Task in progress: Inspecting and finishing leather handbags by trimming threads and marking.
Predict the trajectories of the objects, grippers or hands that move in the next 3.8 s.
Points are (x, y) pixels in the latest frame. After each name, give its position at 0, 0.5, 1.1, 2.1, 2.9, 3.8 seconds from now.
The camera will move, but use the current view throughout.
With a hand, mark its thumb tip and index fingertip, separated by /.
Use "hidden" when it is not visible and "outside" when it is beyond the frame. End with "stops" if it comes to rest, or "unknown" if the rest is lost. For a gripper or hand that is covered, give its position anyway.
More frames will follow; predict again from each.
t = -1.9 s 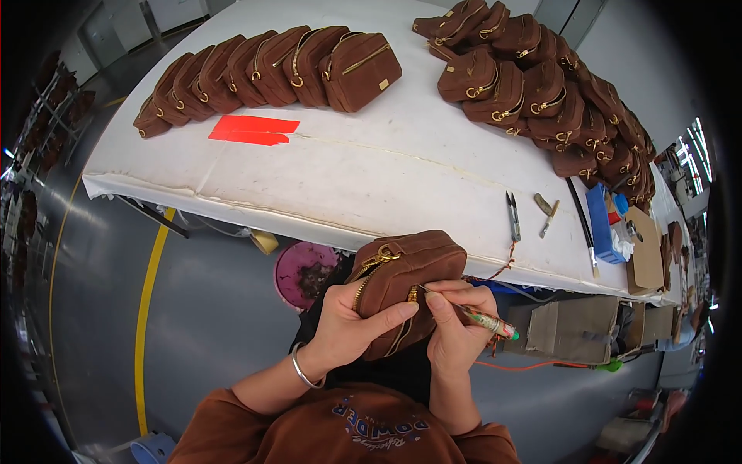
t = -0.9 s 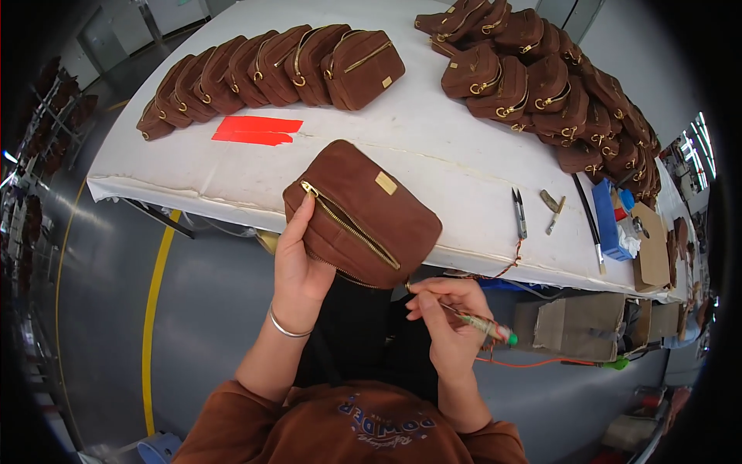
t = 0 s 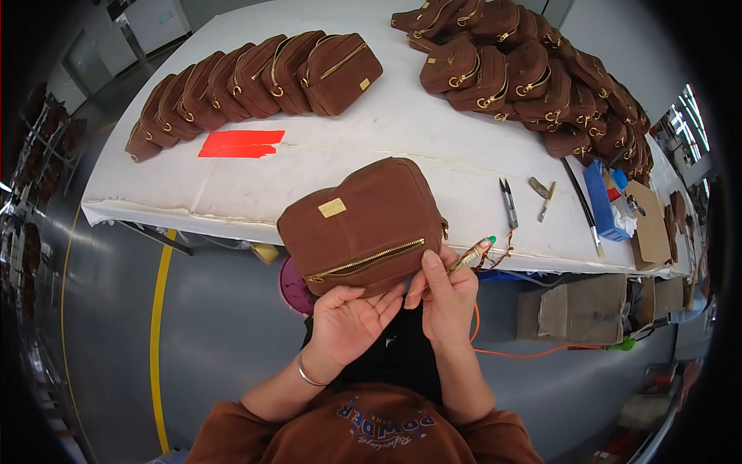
brown leather zip handbag: (362, 229) (367, 228) (371, 219) (397, 277) (401, 260) (408, 267)
corded thread-burner pen with green cap: (468, 256) (476, 244) (472, 194) (462, 187) (457, 179) (482, 192)
left hand: (357, 288)/(385, 263) (364, 296)/(401, 284) (320, 240)/(308, 205) (369, 303)/(362, 261) (412, 229)/(431, 178) (405, 183)/(401, 208)
right hand: (431, 254)/(415, 245) (435, 242)/(419, 233) (445, 198)/(432, 210) (446, 202)/(448, 230) (439, 215)/(431, 222) (455, 195)/(444, 189)

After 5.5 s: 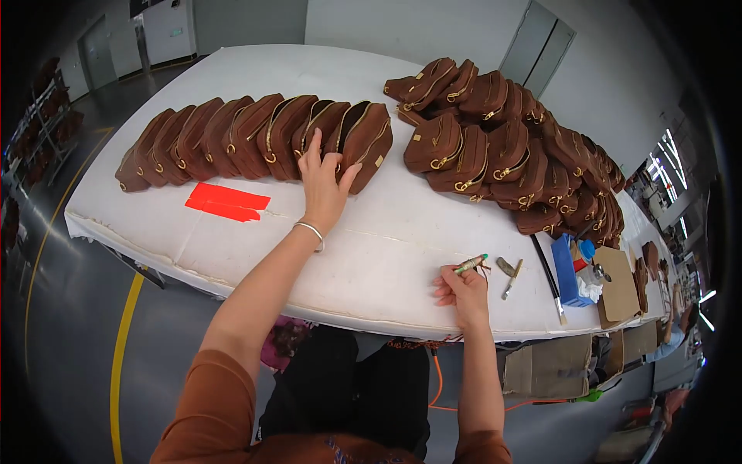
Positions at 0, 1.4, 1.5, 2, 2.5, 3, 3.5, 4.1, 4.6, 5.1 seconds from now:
brown leather zip handbag: (363, 145) (321, 136) (320, 136) (322, 136) (322, 135) (325, 136) (321, 141) stops
brown leather zip handbag: (432, 144) (432, 144) (432, 144) (432, 144) (432, 144) (433, 145) (413, 165) (400, 275) (354, 298) (353, 312)
corded thread-burner pen with green cap: (467, 266) (453, 255) stops
left hand: (358, 165)/(340, 159) (320, 157)/(304, 150) (320, 157)/(303, 149) (322, 156)/(303, 145) (319, 151)/(300, 141) (322, 153)/(301, 141) (318, 187)/(304, 169) (380, 286)/(370, 265) (341, 307)/(335, 291) (334, 330)/(328, 312)
right hand: (448, 266)/(444, 271) (361, 147)/(362, 139) (359, 148)/(360, 140) (352, 148)/(353, 148) (369, 172)/(370, 174) (441, 142)/(461, 139) (433, 166)/(445, 145) (417, 260)/(411, 239) (358, 324)/(376, 277) (354, 344)/(361, 302)

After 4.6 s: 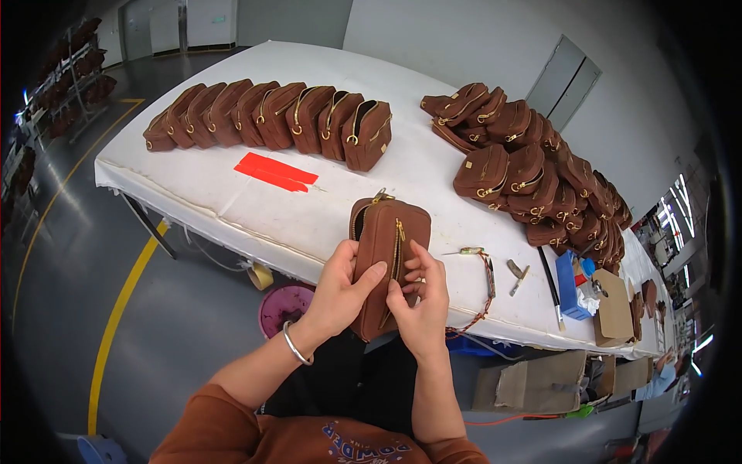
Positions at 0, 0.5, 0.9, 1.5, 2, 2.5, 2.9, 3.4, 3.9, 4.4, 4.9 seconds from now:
brown leather zip handbag: (388, 264) (384, 280) (382, 291) (374, 307) (379, 315) (380, 310) stops
left hand: (382, 264)/(377, 252) (370, 288)/(365, 273) (366, 301)/(349, 278) (369, 287)/(372, 262) (374, 286)/(370, 278) (382, 288)/(375, 284) (382, 290)/(378, 281) (381, 289)/(378, 280) (379, 285)/(377, 277) stops
right hand: (391, 286)/(414, 244) (382, 308)/(395, 268) (385, 293)/(389, 277) (383, 304)/(385, 290) (399, 275)/(397, 261) (399, 283)/(396, 279) (388, 292)/(390, 285) stops

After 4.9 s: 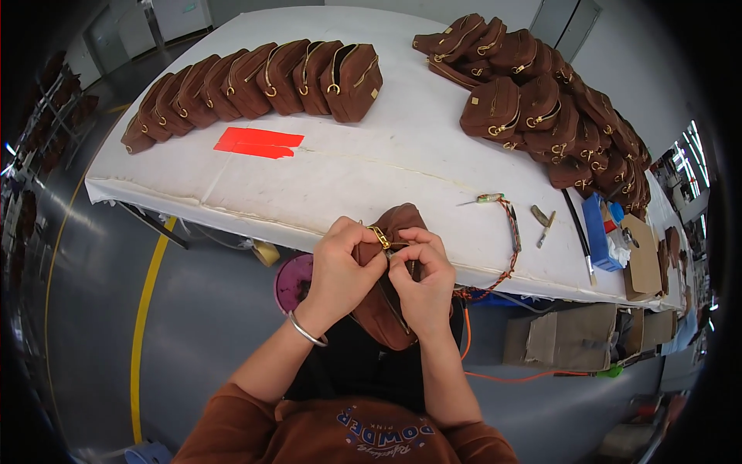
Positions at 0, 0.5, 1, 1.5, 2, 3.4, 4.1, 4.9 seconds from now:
brown leather zip handbag: (388, 278) (396, 274) (395, 267) (403, 249) (385, 257) (365, 300) (368, 298) (359, 313)
left hand: (379, 253)/(374, 242) (379, 247)/(370, 229) (398, 257)/(381, 221) (406, 272)/(396, 213) (302, 240)/(296, 212) (391, 291)/(394, 275) (381, 295)/(385, 270) (348, 279)/(356, 269)
right hand: (394, 259)/(397, 255) (544, 272)/(545, 272) (544, 280)/(546, 274) (449, 216)/(448, 172) (426, 223)/(429, 200) (411, 289)/(404, 269) (413, 279)/(417, 271) (456, 221)/(458, 232)

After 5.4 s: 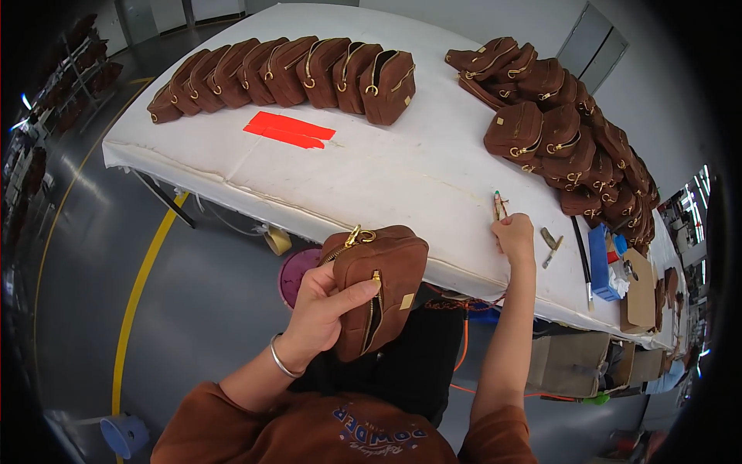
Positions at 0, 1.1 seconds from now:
brown leather zip handbag: (374, 288) (394, 290)
corded thread-burner pen with green cap: (500, 208) (472, 293)
left hand: (371, 286)/(380, 263) (399, 295)/(405, 275)
right hand: (496, 226)/(501, 232) (441, 287)/(455, 280)

